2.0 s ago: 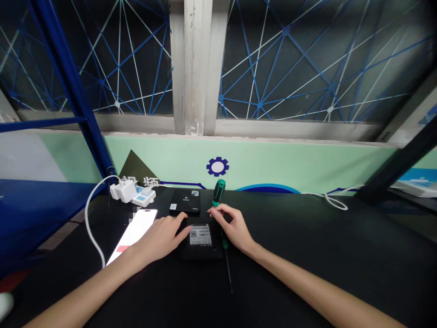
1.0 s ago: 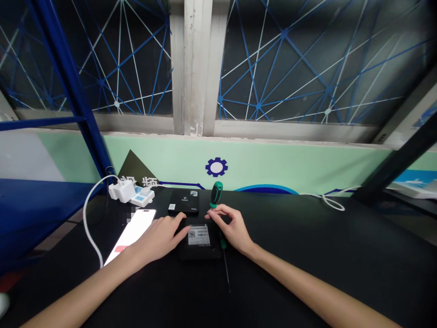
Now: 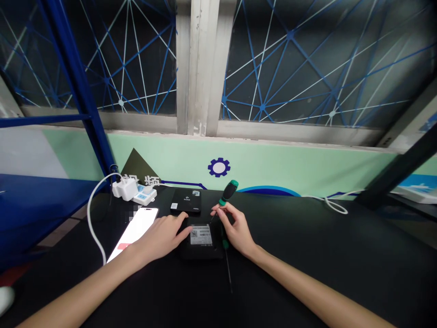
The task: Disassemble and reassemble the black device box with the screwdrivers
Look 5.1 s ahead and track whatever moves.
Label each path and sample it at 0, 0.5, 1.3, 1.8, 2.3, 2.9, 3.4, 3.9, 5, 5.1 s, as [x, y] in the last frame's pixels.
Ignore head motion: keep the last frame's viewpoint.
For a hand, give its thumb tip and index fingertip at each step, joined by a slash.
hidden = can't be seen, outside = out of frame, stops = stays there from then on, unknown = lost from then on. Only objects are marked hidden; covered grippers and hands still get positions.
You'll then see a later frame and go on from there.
black device box with barcode label: [201, 241] [201, 241] [201, 241] [202, 241] [202, 240] [201, 241] [198, 255] [196, 249] stops
green and black screwdriver: [225, 199] [231, 196] [235, 212] [233, 216] [224, 218] [227, 218] [228, 214] [231, 214] [223, 205] [220, 204]
left hand: [191, 226]/[188, 221] [191, 226]/[188, 221] [191, 226]/[188, 222] [191, 226]/[188, 221] [191, 226]/[193, 212] [190, 226]/[194, 219] [190, 232]/[174, 243] [185, 226]/[169, 240] [183, 220]/[186, 221] [183, 221]/[186, 220]
right hand: [217, 209]/[213, 211] [220, 205]/[216, 208] [220, 206]/[213, 212] [220, 207]/[219, 215] [210, 215]/[209, 218] [213, 213]/[213, 221] [217, 207]/[215, 215] [220, 206]/[221, 209] [213, 207]/[222, 210] [211, 206]/[220, 208]

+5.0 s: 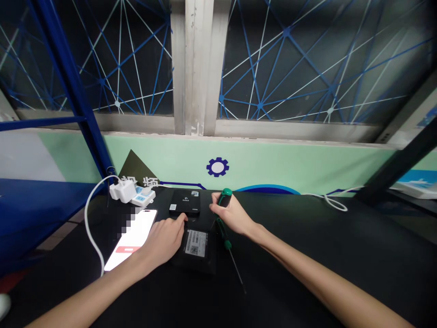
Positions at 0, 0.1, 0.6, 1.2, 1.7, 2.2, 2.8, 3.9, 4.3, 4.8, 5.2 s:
right hand: [212, 207]/[222, 210] [210, 207]/[219, 208] [201, 205]/[213, 212] [205, 212]/[213, 209] [209, 213]/[209, 214] [210, 213]/[214, 212] [210, 211]/[211, 210] [216, 210]/[209, 207] [217, 209]/[211, 209] [214, 210]/[216, 208] [215, 210]/[209, 206]

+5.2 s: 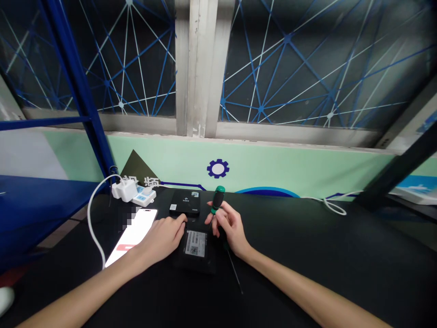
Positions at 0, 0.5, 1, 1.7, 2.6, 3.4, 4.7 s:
green and black screwdriver: [215, 206] [215, 206] [217, 206] [214, 207] [212, 211] [213, 208] [232, 219]
right hand: [214, 210]/[209, 206] [216, 209]/[208, 210] [211, 210]/[210, 210] [205, 218]/[216, 218] [206, 222]/[205, 223] [206, 220]/[208, 221] [219, 207]/[210, 221]

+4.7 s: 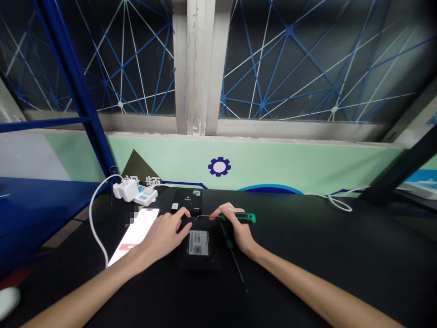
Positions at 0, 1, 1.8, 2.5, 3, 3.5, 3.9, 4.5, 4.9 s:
green and black screwdriver: [234, 217] [227, 220] [232, 215] [237, 215] [240, 211] [229, 211] [216, 212] [217, 213] [221, 211]
left hand: [190, 223]/[189, 220] [188, 221]/[187, 226] [191, 231]/[174, 234] [188, 229]/[170, 248] [190, 226]/[171, 252] [189, 226]/[171, 249] [188, 226]/[172, 247] [187, 227]/[186, 224] [190, 227]/[187, 226]
right hand: [222, 206]/[213, 220] [214, 212]/[211, 224] [220, 207]/[217, 217] [226, 205]/[223, 217] [227, 201]/[229, 221] [211, 208]/[222, 217] [204, 225]/[208, 223] [210, 232]/[211, 223] [212, 228]/[211, 221]

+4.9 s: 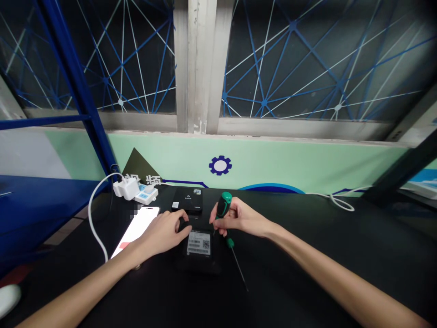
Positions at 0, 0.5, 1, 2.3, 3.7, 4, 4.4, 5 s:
right hand: [213, 227]/[212, 221] [216, 225]/[214, 222] [211, 225]/[215, 218] [210, 225]/[210, 216] [219, 225]/[212, 218] [214, 218]/[212, 212] [217, 225]/[212, 220] [214, 227]/[216, 216]

